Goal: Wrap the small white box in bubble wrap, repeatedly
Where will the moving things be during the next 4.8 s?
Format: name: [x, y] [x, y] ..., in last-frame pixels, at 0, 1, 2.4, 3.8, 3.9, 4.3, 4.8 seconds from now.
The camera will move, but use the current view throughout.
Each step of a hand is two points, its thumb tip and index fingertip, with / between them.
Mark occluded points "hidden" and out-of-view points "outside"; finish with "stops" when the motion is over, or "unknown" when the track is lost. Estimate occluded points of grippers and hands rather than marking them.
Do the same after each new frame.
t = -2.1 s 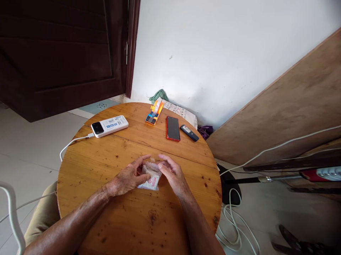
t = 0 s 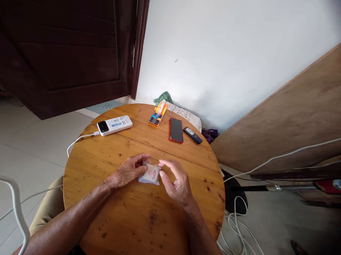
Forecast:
left hand: [149, 168]/[151, 157] [149, 168]/[151, 159] [144, 158]/[145, 153] [146, 161]/[146, 154] [143, 159]/[144, 154] [143, 165]/[147, 156] [153, 179]/[152, 153]
right hand: [163, 171]/[159, 163] [158, 175]/[156, 160] [166, 154]/[165, 152] [150, 181]/[151, 162] [150, 179]/[151, 163] [151, 170]/[151, 165] [160, 163]/[157, 165]

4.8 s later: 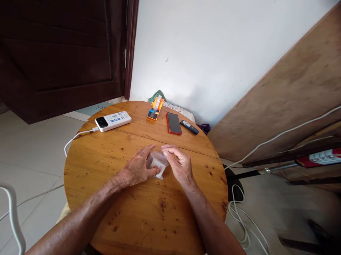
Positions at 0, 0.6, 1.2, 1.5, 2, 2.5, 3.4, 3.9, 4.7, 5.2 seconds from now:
bubble wrap sheet: [157, 164] [157, 173] [152, 167] [155, 163] [156, 164] [160, 159] [159, 156] [153, 166] [153, 167] [151, 171]
left hand: [159, 169]/[155, 145] [159, 165]/[158, 168] [152, 155]/[149, 147] [154, 161]/[155, 160] [160, 160]/[152, 145] [144, 156]/[142, 158] [154, 157]/[153, 154] [155, 201]/[168, 209] [161, 194]/[164, 201] [164, 197]/[167, 200]
right hand: [166, 151]/[162, 154] [180, 142]/[174, 144] [163, 152]/[164, 142] [165, 149]/[168, 141] [163, 155]/[162, 153] [175, 152]/[173, 156] [178, 156]/[177, 159] [178, 156]/[177, 159] [176, 157]/[172, 158] [166, 173]/[158, 159]

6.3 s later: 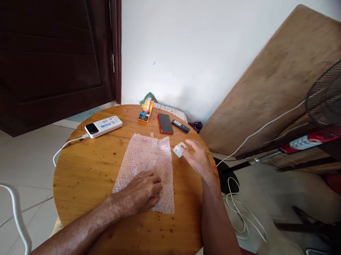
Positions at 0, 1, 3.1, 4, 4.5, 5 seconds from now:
small white box with red print: [180, 149] [181, 149] [148, 160] [150, 164] [150, 165] [151, 167]
left hand: [158, 196]/[156, 197] [144, 176]/[145, 164] unknown
right hand: [184, 149]/[183, 141] [156, 160]/[155, 155] [150, 163]/[147, 153] [155, 172]/[150, 160] [155, 174]/[150, 158] [168, 173]/[165, 169]

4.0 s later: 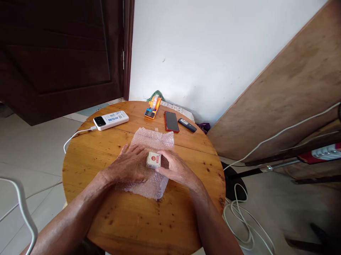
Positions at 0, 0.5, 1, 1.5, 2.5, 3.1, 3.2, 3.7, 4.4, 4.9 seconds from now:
bubble wrap sheet: [149, 163] [148, 163] [148, 163] [149, 163] [153, 150] [154, 153] [154, 154] [153, 154] [152, 152] [150, 152]
left hand: [144, 177]/[152, 154] [142, 169]/[152, 151] [144, 162]/[154, 157] [144, 164]/[155, 160] [148, 159]/[150, 161] [150, 158]/[145, 162] [150, 157]/[147, 163] [150, 159]/[148, 158] [134, 151]/[136, 146] [133, 154]/[126, 158]
right hand: [159, 168]/[154, 156] [158, 170]/[154, 154] [172, 170]/[169, 166] [168, 195]/[158, 191] [164, 160]/[162, 161] [163, 161]/[166, 166] [163, 162]/[167, 166] [166, 162]/[164, 154] [146, 170]/[144, 161] [145, 167]/[144, 161]

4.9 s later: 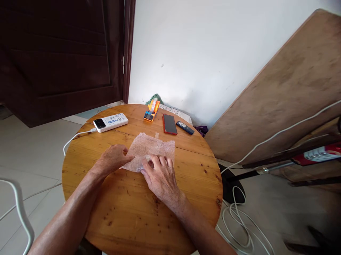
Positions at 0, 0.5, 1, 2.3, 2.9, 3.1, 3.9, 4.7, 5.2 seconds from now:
bubble wrap sheet: [149, 154] [157, 152] [159, 152] [159, 157] [154, 153] [152, 153] [152, 153] [153, 154] [154, 150]
left hand: [132, 155]/[126, 160] [147, 155]/[145, 157] [150, 164]/[153, 165] [154, 165]/[156, 165] [152, 164]/[159, 152] [149, 166]/[156, 149] [149, 164]/[149, 157] [149, 164]/[153, 161] [148, 165]/[155, 165]
right hand: [144, 169]/[143, 163] [145, 171]/[145, 161] [159, 168]/[154, 169] [165, 163]/[172, 149] [156, 155]/[162, 145] [156, 164]/[158, 148] [152, 173]/[152, 148] [154, 149]/[159, 144] [154, 149]/[155, 151]

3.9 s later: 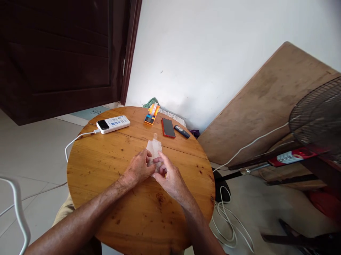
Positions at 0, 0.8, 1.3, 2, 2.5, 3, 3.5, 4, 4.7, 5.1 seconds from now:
bubble wrap sheet: [155, 155] [155, 156] [156, 152] [156, 166] [154, 172] [155, 167] [156, 164] [154, 167] [156, 167] [154, 165]
left hand: [151, 165]/[151, 159] [152, 165]/[155, 162] [150, 166]/[157, 166] [148, 164]/[150, 148] [145, 173]/[152, 167] [154, 175]/[159, 158] [157, 169]/[159, 157] unknown
right hand: [155, 174]/[155, 150] [156, 151]/[159, 146] [156, 151]/[157, 153] [162, 165]/[157, 163] [157, 179]/[155, 169] [159, 169]/[156, 167] [158, 172]/[157, 156] [157, 169]/[155, 161] [160, 152]/[159, 158] [160, 151]/[158, 153]

